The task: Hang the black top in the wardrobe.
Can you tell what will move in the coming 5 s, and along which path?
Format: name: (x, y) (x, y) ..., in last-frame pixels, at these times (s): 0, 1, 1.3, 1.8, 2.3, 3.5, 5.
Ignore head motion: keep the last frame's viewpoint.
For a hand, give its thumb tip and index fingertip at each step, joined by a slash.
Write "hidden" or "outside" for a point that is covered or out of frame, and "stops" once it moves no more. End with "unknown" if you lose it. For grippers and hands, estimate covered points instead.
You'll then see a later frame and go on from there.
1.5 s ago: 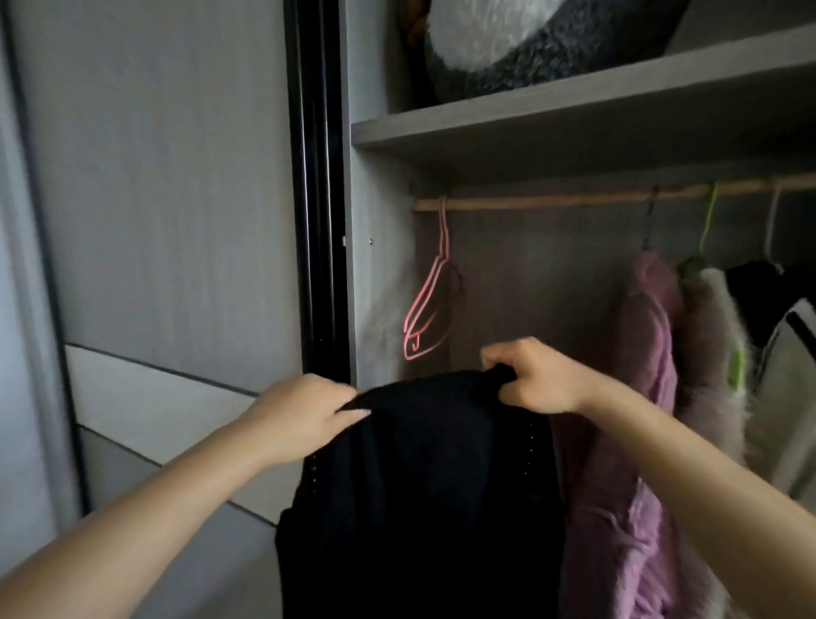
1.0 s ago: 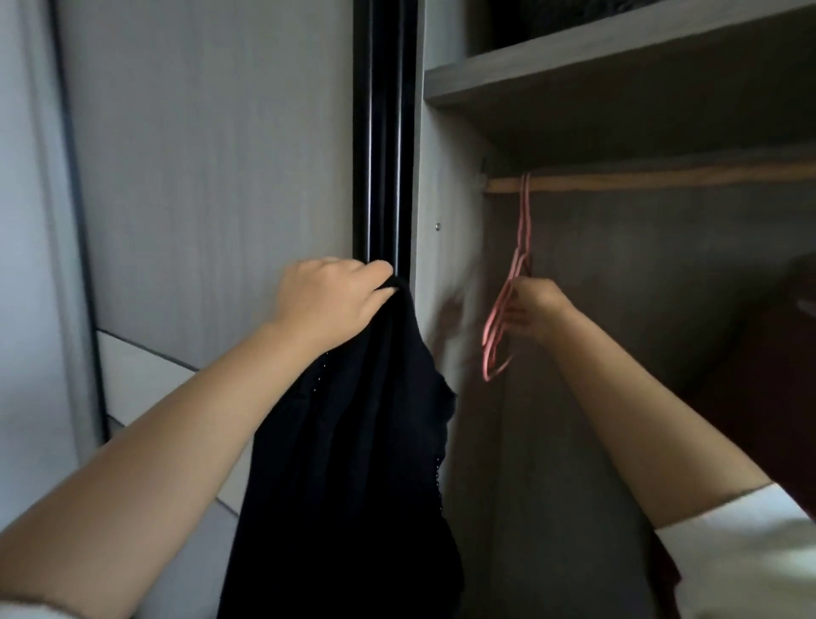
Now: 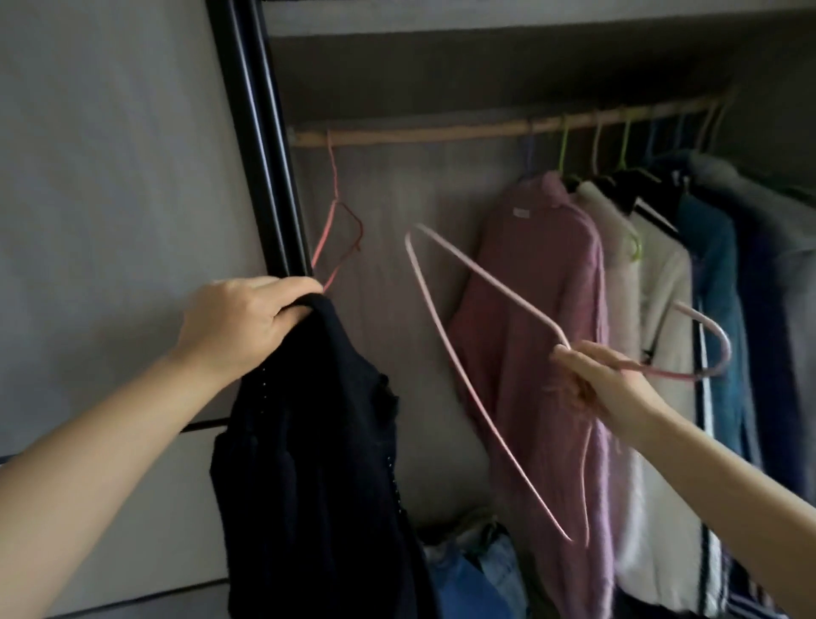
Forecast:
black top: (312, 472) hidden hidden hidden hidden hidden outside
left hand: (311, 300)/(327, 289) outside outside unknown
right hand: (555, 345)/(569, 369) outside outside outside outside unknown

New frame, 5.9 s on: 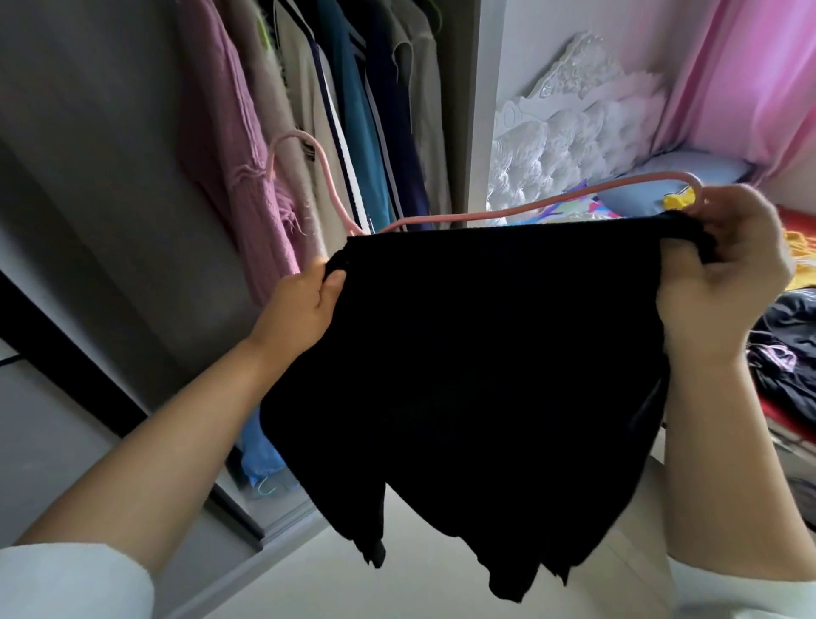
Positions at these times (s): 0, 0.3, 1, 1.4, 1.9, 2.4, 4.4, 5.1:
black top: (485, 376) (459, 412) (401, 454) (385, 389) (433, 395) (405, 361) (161, 156) (183, 122)
pale pink hanger: (389, 227) (362, 267) (408, 315) (365, 255) (415, 228) (377, 187) outside hidden
left hand: (335, 262)/(325, 271) (309, 307)/(294, 312) (361, 312)/(334, 340) (315, 277)/(283, 303) (359, 251)/(339, 283) (180, 248)/(190, 265) outside (388, 148)/(395, 145)
right hand: (673, 241)/(695, 186) (614, 276)/(593, 241) (469, 364)/(465, 357) (472, 299)/(513, 318) (422, 258)/(461, 253) (461, 249)/(475, 240) outside (476, 145)/(479, 144)

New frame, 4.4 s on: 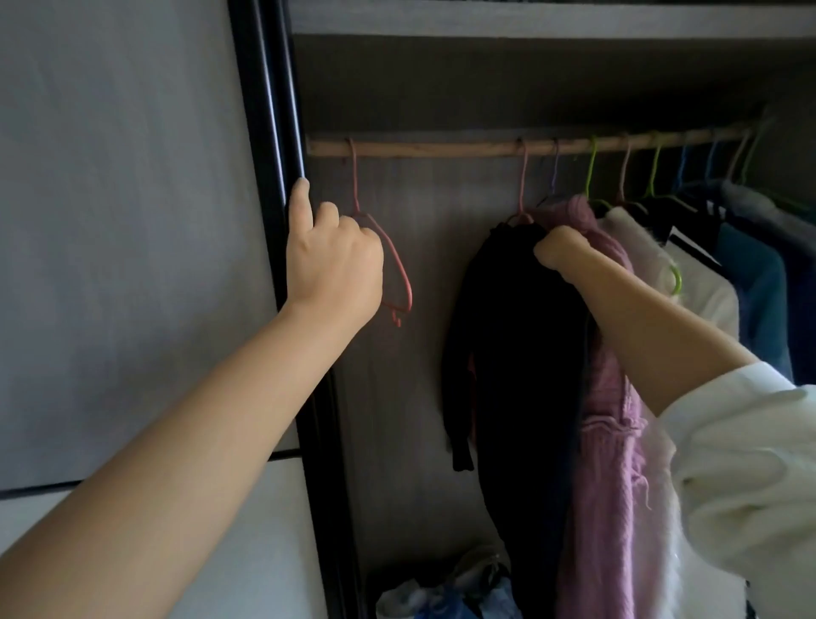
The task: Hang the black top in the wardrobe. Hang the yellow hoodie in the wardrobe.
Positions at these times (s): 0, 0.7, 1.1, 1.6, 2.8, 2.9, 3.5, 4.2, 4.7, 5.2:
black top: (525, 396) (562, 391) stops
left hand: (364, 252)/(348, 247) outside outside outside outside outside outside outside outside outside
right hand: (546, 241)/(548, 239) outside unknown

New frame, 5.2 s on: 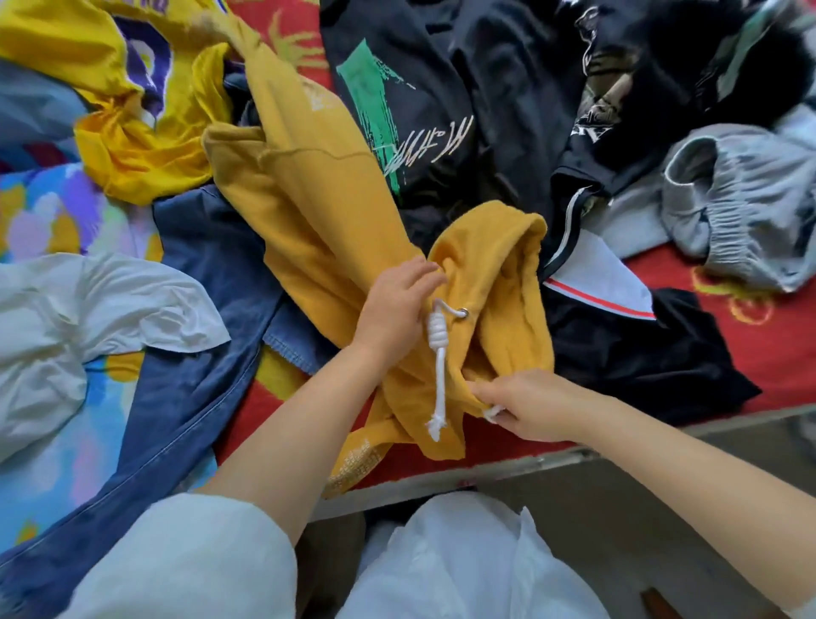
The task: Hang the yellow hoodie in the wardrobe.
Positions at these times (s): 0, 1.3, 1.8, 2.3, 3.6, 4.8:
yellow hoodie: (383, 255) (298, 507) outside hidden hidden hidden
right hand: (486, 408)/(451, 407) (351, 394)/(190, 372) unknown

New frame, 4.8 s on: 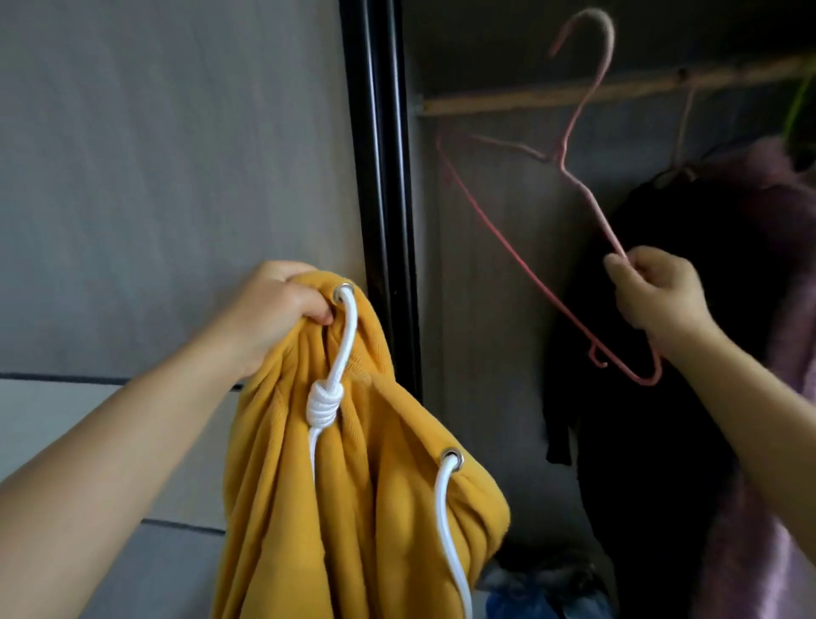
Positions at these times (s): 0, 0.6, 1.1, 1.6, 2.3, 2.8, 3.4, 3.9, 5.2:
coral pink hanger: (561, 236) outside hidden hidden hidden hidden hidden hidden hidden
yellow hoodie: (351, 472) outside hidden hidden hidden hidden outside hidden hidden
left hand: (327, 325)/(342, 315) outside unknown
right hand: (602, 255)/(619, 285) outside unknown

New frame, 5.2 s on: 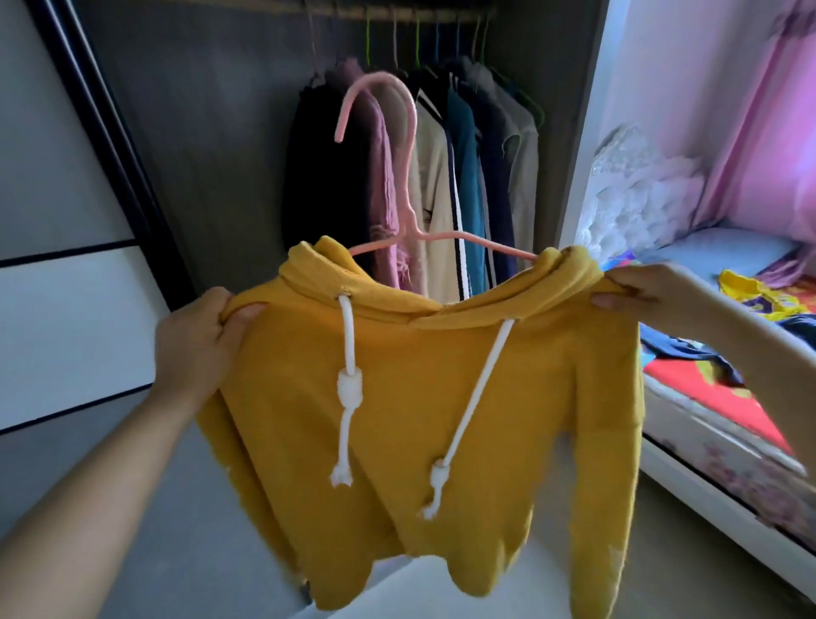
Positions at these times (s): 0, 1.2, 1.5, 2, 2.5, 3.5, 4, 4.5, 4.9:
coral pink hanger: (411, 240) (409, 318) (431, 309) (386, 296) (376, 329) (404, 420) (358, 339) (313, 150) (274, 44)
yellow hoodie: (421, 408) (425, 433) (420, 427) (382, 466) (390, 467) (426, 541) (363, 480) (348, 272) (318, 192)
left hand: (260, 306)/(238, 327) (319, 378)/(288, 309) (342, 343)/(341, 305) (293, 324)/(286, 298) (267, 418)/(278, 353) (234, 390)/(239, 400) (335, 351)/(318, 341) (289, 144)/(279, 151) (239, 75)/(223, 64)
right hand: (582, 298)/(613, 308) (522, 324)/(538, 332) (523, 319)/(532, 332) (522, 349)/(540, 358) (489, 325)/(514, 345) (516, 425)/(552, 433) (451, 353)/(468, 366) (389, 178)/(395, 206) (337, 75)/(339, 85)

